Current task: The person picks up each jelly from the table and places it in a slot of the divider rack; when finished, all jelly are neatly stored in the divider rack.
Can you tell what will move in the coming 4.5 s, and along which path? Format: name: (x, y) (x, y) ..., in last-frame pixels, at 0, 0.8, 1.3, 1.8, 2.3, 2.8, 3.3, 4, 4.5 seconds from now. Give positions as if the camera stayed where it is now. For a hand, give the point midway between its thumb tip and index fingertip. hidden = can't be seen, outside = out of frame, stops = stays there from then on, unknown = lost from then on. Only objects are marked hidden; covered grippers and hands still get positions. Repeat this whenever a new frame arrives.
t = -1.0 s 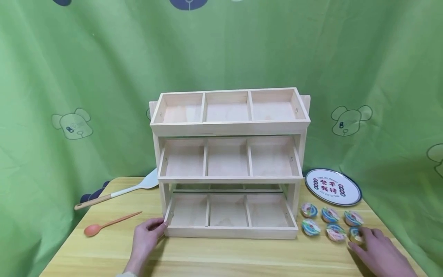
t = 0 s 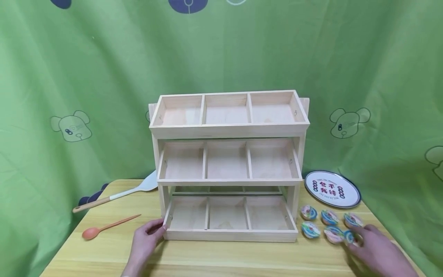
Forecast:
yellow jelly cup with colorful lid: (348, 236) (335, 233) (312, 232) (297, 228) (285, 224) (273, 218) (266, 215) (250, 214) (241, 214)

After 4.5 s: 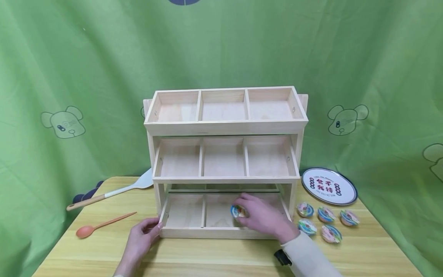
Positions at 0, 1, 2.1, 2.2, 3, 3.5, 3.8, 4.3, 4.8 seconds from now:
yellow jelly cup with colorful lid: (237, 212) (220, 212) (193, 208) (191, 207) (176, 211) (172, 217) stops
right hand: (245, 211) (226, 212) (202, 207) (200, 207) (186, 211) (182, 216) (187, 215) (196, 214) (207, 215)

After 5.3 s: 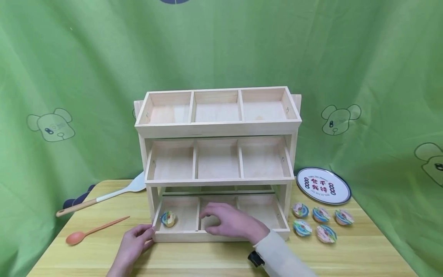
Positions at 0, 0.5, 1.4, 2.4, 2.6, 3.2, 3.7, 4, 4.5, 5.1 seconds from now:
jelly cup with pink and blue lid: (326, 234) (326, 234) (326, 234) (326, 234) (326, 234) (326, 234) (325, 234) (326, 235) (328, 236) (315, 233)
right hand: (214, 223) (229, 225) (262, 221) (301, 224) (313, 226) (327, 230) (328, 233) (329, 232) (330, 232) (315, 229)

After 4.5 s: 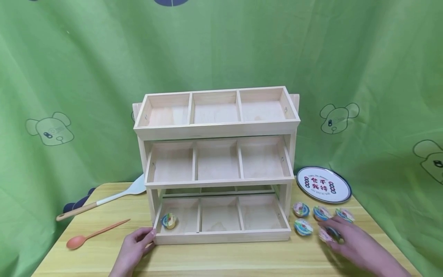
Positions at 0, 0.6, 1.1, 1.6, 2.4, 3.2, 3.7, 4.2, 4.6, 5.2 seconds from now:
jelly cup with pink and blue lid: (329, 235) (316, 232) (300, 233) (287, 235) (261, 230) (241, 224) (229, 222) (219, 221) (209, 219) (194, 218)
right hand: (331, 232) (316, 228) (300, 230) (286, 232) (262, 230) (244, 224) (232, 222) (222, 221) (214, 220) (199, 218)

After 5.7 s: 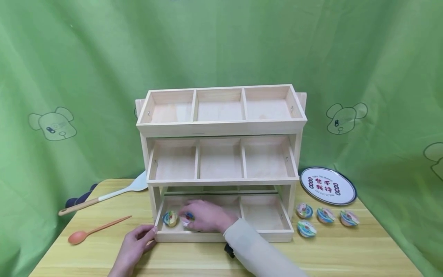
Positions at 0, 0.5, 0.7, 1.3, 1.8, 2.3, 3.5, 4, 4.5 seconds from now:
right hand: (194, 219) (194, 222) (194, 222) (202, 219) (214, 218) (231, 221) (261, 229) (269, 231) (283, 230)

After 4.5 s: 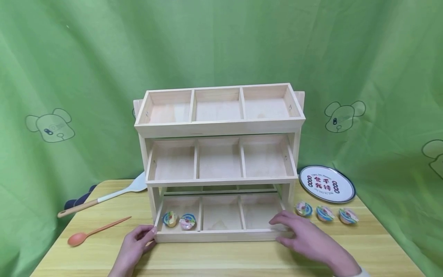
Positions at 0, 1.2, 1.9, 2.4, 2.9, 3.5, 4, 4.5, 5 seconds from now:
jelly cup with blue and green lid: (307, 227) (307, 227) (307, 229) (306, 227) (299, 226) (290, 223) (276, 219) (265, 217) (254, 213)
right hand: (282, 229) (310, 228) (309, 227) (309, 225) (302, 223) (293, 220) (279, 217) (267, 215) (258, 211)

